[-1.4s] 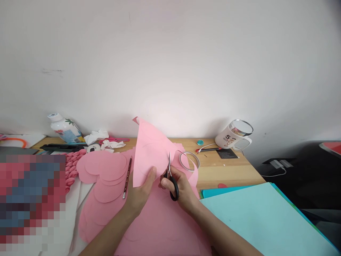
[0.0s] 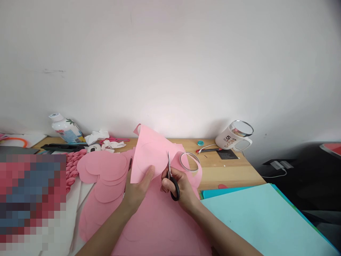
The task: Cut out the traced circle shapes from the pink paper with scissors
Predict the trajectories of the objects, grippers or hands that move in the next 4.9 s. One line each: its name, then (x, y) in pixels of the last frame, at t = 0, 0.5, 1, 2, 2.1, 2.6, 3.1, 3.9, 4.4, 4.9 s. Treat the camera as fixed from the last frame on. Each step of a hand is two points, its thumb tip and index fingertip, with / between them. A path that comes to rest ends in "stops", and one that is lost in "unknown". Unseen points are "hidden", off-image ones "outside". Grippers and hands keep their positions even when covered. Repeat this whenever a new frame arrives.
left hand: (153, 166)/(153, 165) (154, 166)/(147, 157) (157, 168)/(151, 157) (156, 167)/(151, 157) (156, 166)/(151, 156) (154, 165)/(149, 153) (154, 167)/(148, 155) (156, 168)/(150, 156) stops

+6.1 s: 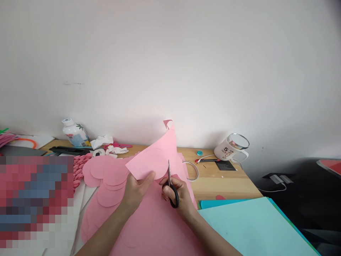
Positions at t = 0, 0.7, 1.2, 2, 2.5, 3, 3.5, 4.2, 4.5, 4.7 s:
left hand: (156, 171)/(154, 164) (152, 171)/(153, 164) (152, 171)/(154, 170) (153, 171)/(152, 171) (154, 171)/(152, 171) (153, 172)/(152, 170) (153, 172)/(152, 169) (152, 170)/(151, 173) stops
right hand: (163, 188)/(161, 187) (158, 190)/(160, 191) (160, 189)/(160, 194) (161, 191)/(162, 191) (160, 195)/(163, 192) (162, 190)/(163, 191) (161, 189)/(163, 193) (160, 191)/(160, 190) stops

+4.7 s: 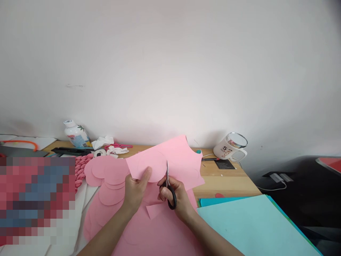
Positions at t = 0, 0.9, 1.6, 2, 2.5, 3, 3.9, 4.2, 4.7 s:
left hand: (151, 169)/(152, 173) (153, 170)/(152, 171) (152, 171)/(151, 169) (152, 171)/(147, 179) (152, 170)/(137, 187) (152, 169)/(148, 181) (160, 174)/(156, 177) (159, 175)/(156, 183) (159, 175)/(154, 184)

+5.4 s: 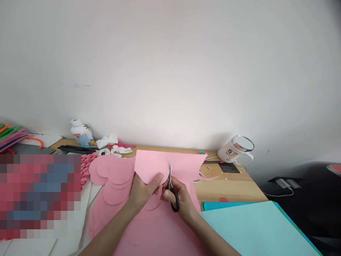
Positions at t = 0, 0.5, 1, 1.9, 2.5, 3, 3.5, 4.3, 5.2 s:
left hand: (162, 175)/(157, 185) (162, 175)/(158, 184) (162, 175)/(157, 183) (161, 174)/(156, 190) (160, 173)/(156, 190) (162, 174)/(159, 191) (164, 177)/(163, 187) (164, 178)/(161, 191) (164, 177)/(159, 190)

